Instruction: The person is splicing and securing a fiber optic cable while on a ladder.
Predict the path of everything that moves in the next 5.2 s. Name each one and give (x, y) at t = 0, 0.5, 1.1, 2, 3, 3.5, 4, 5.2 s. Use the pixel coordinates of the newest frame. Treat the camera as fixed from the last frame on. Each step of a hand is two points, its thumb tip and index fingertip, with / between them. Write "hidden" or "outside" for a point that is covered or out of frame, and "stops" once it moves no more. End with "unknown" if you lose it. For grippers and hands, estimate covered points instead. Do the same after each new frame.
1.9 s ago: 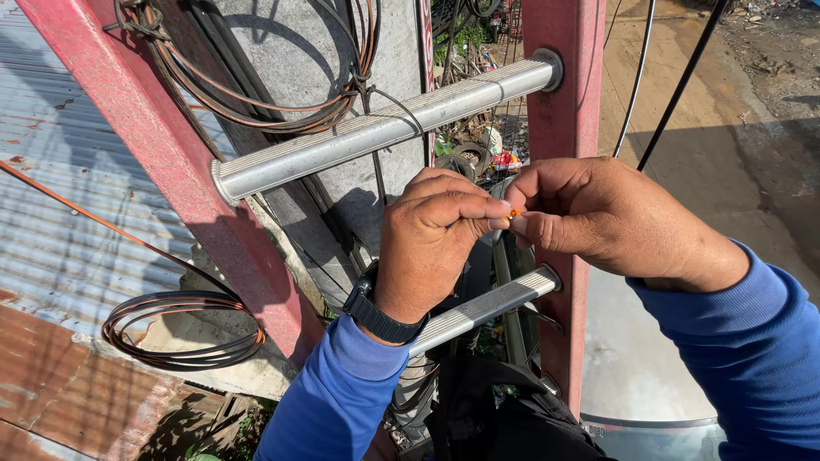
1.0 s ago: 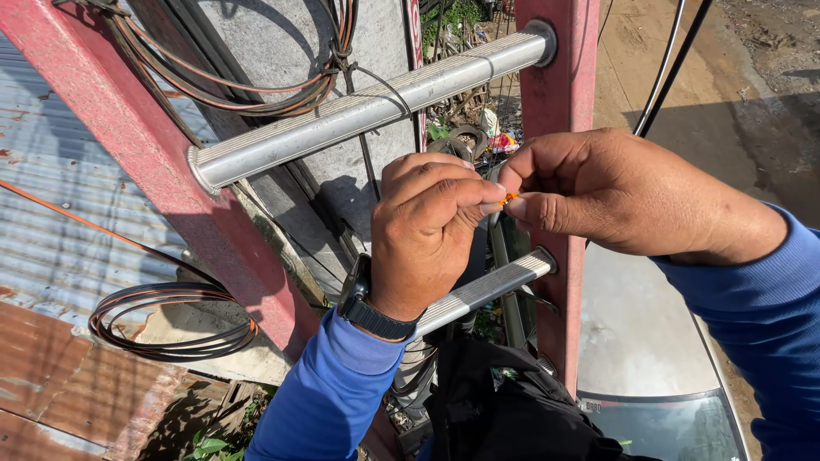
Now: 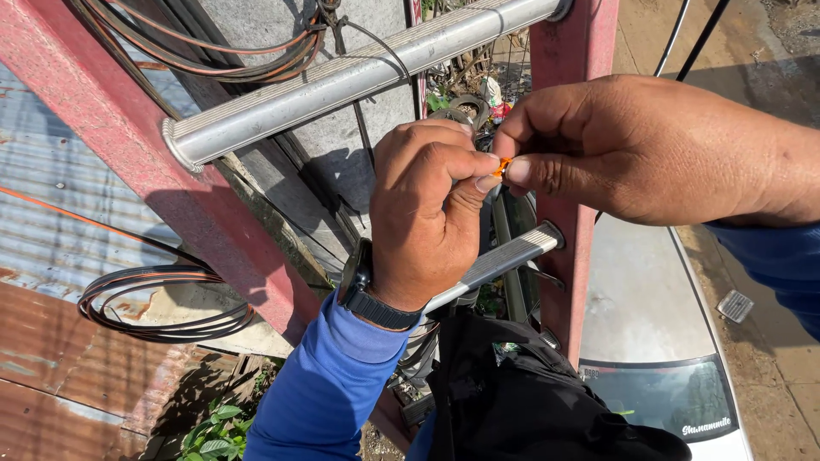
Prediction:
small orange fiber clip: (502, 166) (468, 138) (503, 169) (464, 144) (449, 146) (472, 172) (480, 187) (509, 200)
black fiber optic cable: (670, 49) (667, 31) (575, 211) (504, 153) (652, 33) (641, 50) (642, 59) (650, 57)
left hand: (496, 162)/(485, 158) (464, 146)/(450, 145) (494, 174)/(479, 171) (465, 156)/(449, 154) (433, 171)/(436, 164) (465, 194)/(455, 183) (479, 200)/(469, 193) (506, 206)/(490, 197)
right hand: (509, 178)/(512, 158) (520, 144)/(520, 114) (536, 182)/(514, 162) (523, 159)/(508, 146) (534, 128)/(512, 113) (507, 183)/(490, 145) (499, 206)/(502, 170) (543, 213)/(526, 202)

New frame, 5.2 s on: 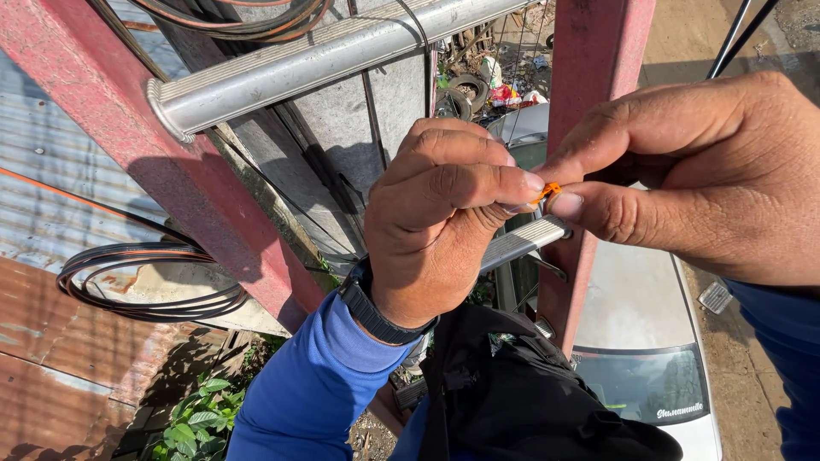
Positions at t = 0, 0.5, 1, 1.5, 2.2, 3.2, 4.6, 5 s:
small orange fiber clip: (546, 192) (554, 193) (557, 200) (540, 206) (539, 208) (540, 205) (526, 194) (536, 193)
black fiber optic cable: (728, 44) (595, 182) (587, 186) (712, 79) (725, 77) (755, 78) (546, 189) (596, 184)
left hand: (542, 199)/(530, 187) (546, 199)/(537, 179) (543, 203)/(542, 189) (531, 211)/(522, 194) (533, 212)/(519, 201) (530, 206)/(524, 202) (521, 200)/(507, 193) (534, 207)/(518, 196)
right hand: (582, 209)/(561, 196) (573, 224)/(553, 193) (575, 222)/(553, 194) (569, 226)/(533, 210) (577, 219)/(543, 205) (568, 219)/(546, 206) (563, 196)/(564, 181) (562, 211)/(563, 191)

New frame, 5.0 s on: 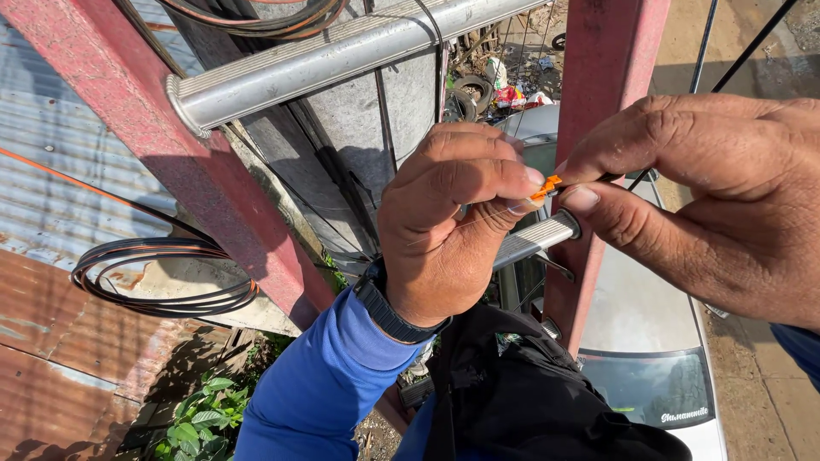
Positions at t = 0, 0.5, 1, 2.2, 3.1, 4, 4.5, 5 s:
small orange fiber clip: (547, 187) (557, 198) (551, 193) (551, 200) (540, 201) (541, 189) (560, 208) (561, 207)
black fiber optic cable: (607, 178) (620, 184) (611, 179) (606, 191) (718, 96) (556, 197) (721, 87) (728, 84)
left hand: (545, 201)/(530, 189) (552, 207)/(543, 194) (552, 203)/(535, 194) (551, 209)/(539, 200) (543, 207)/(526, 196) (538, 186)/(525, 180) (556, 210)/(544, 198) (559, 206)/(547, 198)
right hand: (573, 205)/(574, 185) (579, 211)/(576, 198) (575, 211)/(564, 195) (572, 218)/(561, 201) (555, 214)/(556, 190) (585, 199)/(565, 185) (589, 220)/(573, 203) (587, 223)/(566, 202)

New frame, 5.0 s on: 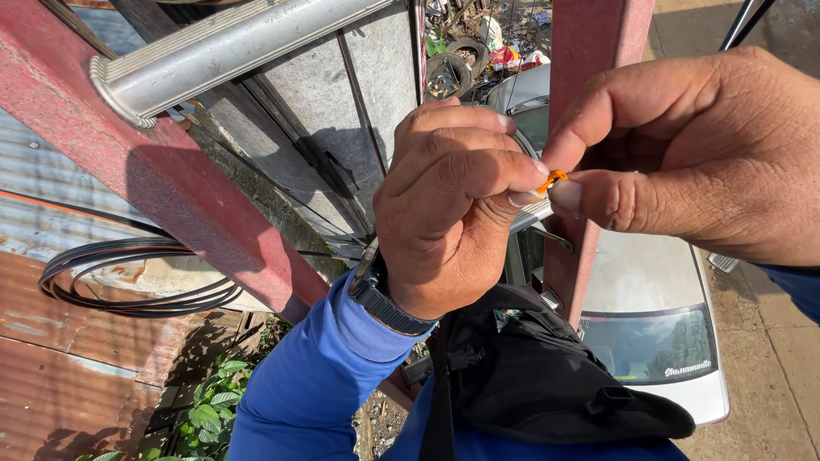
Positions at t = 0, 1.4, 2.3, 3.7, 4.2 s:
small orange fiber clip: (552, 181) (557, 172) (540, 178) (537, 169) (544, 178)
black fiber optic cable: (739, 26) (748, 37) (710, 34) (612, 145) (610, 154)
left hand: (549, 179)/(534, 172) (550, 181)/(538, 157) (532, 192)/(516, 186) (528, 173)/(515, 175) (538, 190)/(523, 182)
right hand: (581, 196)/(558, 173) (576, 198)/(556, 181) (577, 210)/(555, 183) (563, 178)/(534, 165) (570, 193)/(535, 178)

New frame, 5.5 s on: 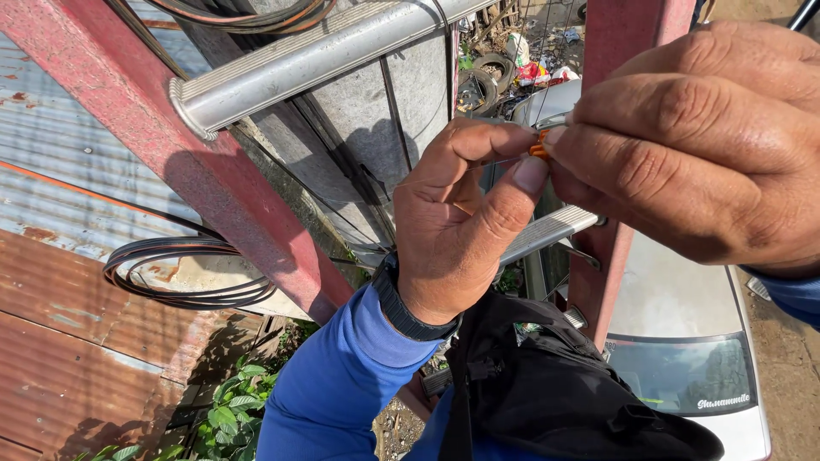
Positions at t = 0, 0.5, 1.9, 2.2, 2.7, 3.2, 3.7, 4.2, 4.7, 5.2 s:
small orange fiber clip: (539, 147) (549, 154) (524, 179) (531, 180) (543, 183) (529, 190) (544, 179) (558, 180) (557, 169) (547, 162)
black fiber optic cable: hidden (574, 152) (698, 8) (721, 15) (775, 15) (734, 32) (782, 35) (785, 24) (579, 163) (592, 142)
left hand: (529, 177)/(526, 158) (539, 175)/(527, 159) (512, 193)/(510, 198) (527, 201)/(521, 203) (547, 200)/(533, 195) (539, 202)/(516, 190) (538, 189)/(526, 180) (547, 190)/(537, 180) (565, 180)/(561, 149) (559, 169)/(558, 146)
right hand: (561, 198)/(559, 146) (562, 184)/(569, 118) (551, 206)/(546, 171) (563, 219)/(565, 178) (574, 195)/(556, 166) (541, 215)/(551, 184) (564, 209)/(566, 148) (574, 213)/(586, 158) (581, 184)/(599, 141) (616, 133)/(630, 122)

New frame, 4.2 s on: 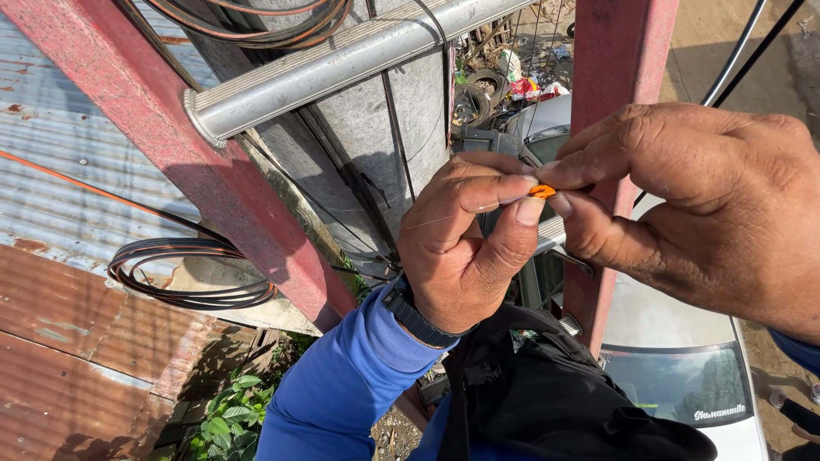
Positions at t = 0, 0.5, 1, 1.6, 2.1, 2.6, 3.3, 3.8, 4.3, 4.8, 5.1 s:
small orange fiber clip: (542, 192) (541, 182) (534, 176) (532, 144) (525, 117) (546, 122) (580, 102) (558, 106) (646, 258) (604, 128) (529, 133)
black fiber optic cable: (735, 54) (561, 176) (575, 157) (565, 121) (559, 104) (578, 118) (627, 128) (600, 138) (662, 230) (624, 148) (562, 145)
long orange fiber holder: hidden hidden hidden hidden hidden (515, 129) (609, 196) (562, 170) (543, 150) (534, 148) (532, 147)
left hand: (532, 201)/(522, 192) (550, 193)/(544, 163) (543, 182)/(542, 161) (493, 202)/(488, 207) (494, 224)/(479, 214) (523, 148)/(520, 113) (590, 219)/(569, 116) (560, 187)/(573, 142) (528, 156)/(541, 106) (527, 165)/(527, 123) (527, 164)/(526, 118)
right hand: (558, 223)/(567, 172) (563, 196)/(577, 156) (597, 150)/(609, 139) (598, 85)/(601, 89) (603, 82)/(604, 84) (604, 100)/(618, 102) (633, 216)/(647, 161) (588, 206)/(622, 164) (595, 194)/(626, 155) (609, 175)/(612, 135) (580, 166)/(590, 136)

